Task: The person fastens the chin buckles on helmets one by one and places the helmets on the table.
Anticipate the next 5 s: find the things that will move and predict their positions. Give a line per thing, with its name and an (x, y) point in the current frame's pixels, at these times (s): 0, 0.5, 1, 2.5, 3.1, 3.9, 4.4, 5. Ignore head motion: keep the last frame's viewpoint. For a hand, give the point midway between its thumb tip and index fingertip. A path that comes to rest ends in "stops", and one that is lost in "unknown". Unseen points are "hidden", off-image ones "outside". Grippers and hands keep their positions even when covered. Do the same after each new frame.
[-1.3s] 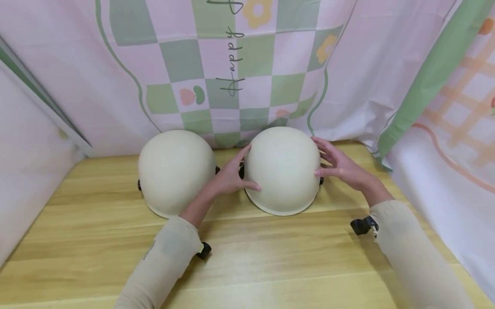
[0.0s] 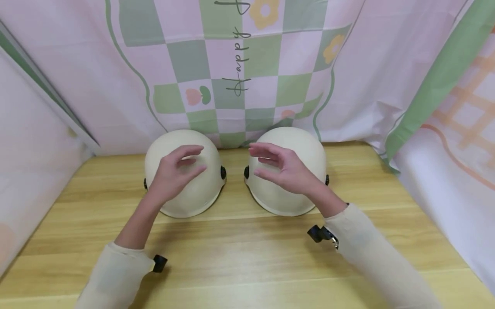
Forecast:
left hand: (213, 158) (182, 156) (165, 157) (167, 161) (163, 163) (157, 163) (161, 169) (160, 162)
right hand: (263, 159) (244, 164) (232, 165) (222, 164) (220, 163) (223, 151) (224, 143) (223, 137)

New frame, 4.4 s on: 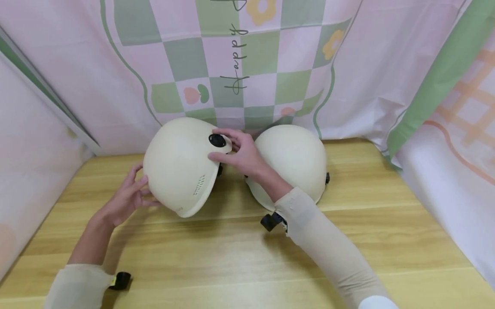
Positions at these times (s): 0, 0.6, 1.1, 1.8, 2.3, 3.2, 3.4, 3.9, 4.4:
cream helmet with chin strap: (185, 167) (184, 166) (183, 166) (172, 165) (164, 165) (156, 170) (153, 170) (148, 169) (145, 170)
left hand: (159, 169) (159, 162) (183, 146) (163, 145) (156, 145) (131, 145) (123, 147) (116, 152) (121, 159)
right hand: (222, 142) (221, 136) (218, 136) (223, 143) (224, 164) (227, 177) (225, 179) (221, 186) (229, 171)

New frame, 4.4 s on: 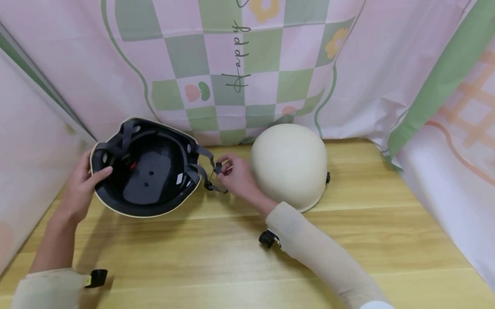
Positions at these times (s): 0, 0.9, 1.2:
cream helmet with chin strap: (145, 168) (173, 172) (184, 174)
left hand: (120, 157) (147, 169) (159, 170)
right hand: (229, 170) (238, 149) (240, 141)

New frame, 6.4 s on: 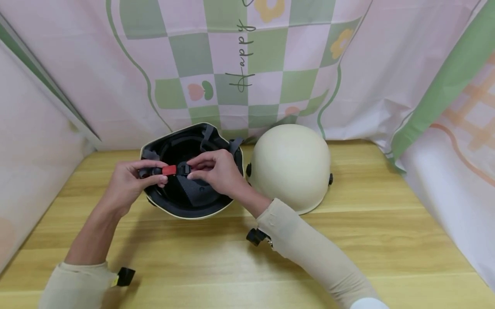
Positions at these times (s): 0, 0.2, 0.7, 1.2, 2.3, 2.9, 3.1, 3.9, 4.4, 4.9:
cream helmet with chin strap: (190, 171) (190, 171) (191, 172) (190, 172) (190, 171) (190, 176) (189, 177) (185, 180) (180, 181) (178, 179)
left hand: (179, 172) (179, 172) (179, 173) (179, 174) (177, 169) (158, 160) (158, 158) (155, 156) (153, 154) (148, 147)
right hand: (197, 170) (197, 171) (197, 172) (195, 173) (198, 172) (235, 147) (238, 149) (236, 156) (234, 161) (233, 166)

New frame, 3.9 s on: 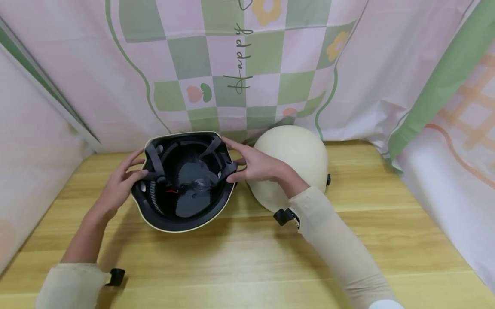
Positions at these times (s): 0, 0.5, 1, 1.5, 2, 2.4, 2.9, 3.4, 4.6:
cream helmet with chin strap: (184, 181) (179, 183) (177, 180) (175, 177) (173, 178) (176, 175) (173, 176) (171, 180) (176, 181)
left hand: (154, 158) (152, 155) (147, 148) (138, 157) (137, 160) (142, 163) (141, 163) (144, 163) (149, 163)
right hand: (234, 157) (233, 162) (231, 167) (230, 172) (227, 172) (230, 175) (225, 182) (222, 191) (186, 136)

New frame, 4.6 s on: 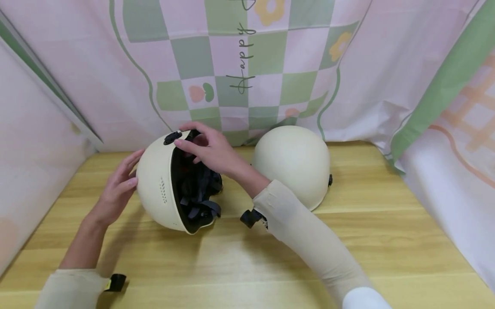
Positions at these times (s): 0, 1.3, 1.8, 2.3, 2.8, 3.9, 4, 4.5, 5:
cream helmet with chin strap: (178, 180) (179, 171) (183, 171) (184, 174) (186, 180) (189, 177) stops
left hand: (152, 162) (149, 166) (154, 168) (156, 168) (159, 171) (168, 167) (168, 167) (171, 168) (173, 169)
right hand: (188, 135) (223, 137) (234, 145) (226, 155) (226, 168) (230, 166) (230, 166) (232, 169) (233, 172)

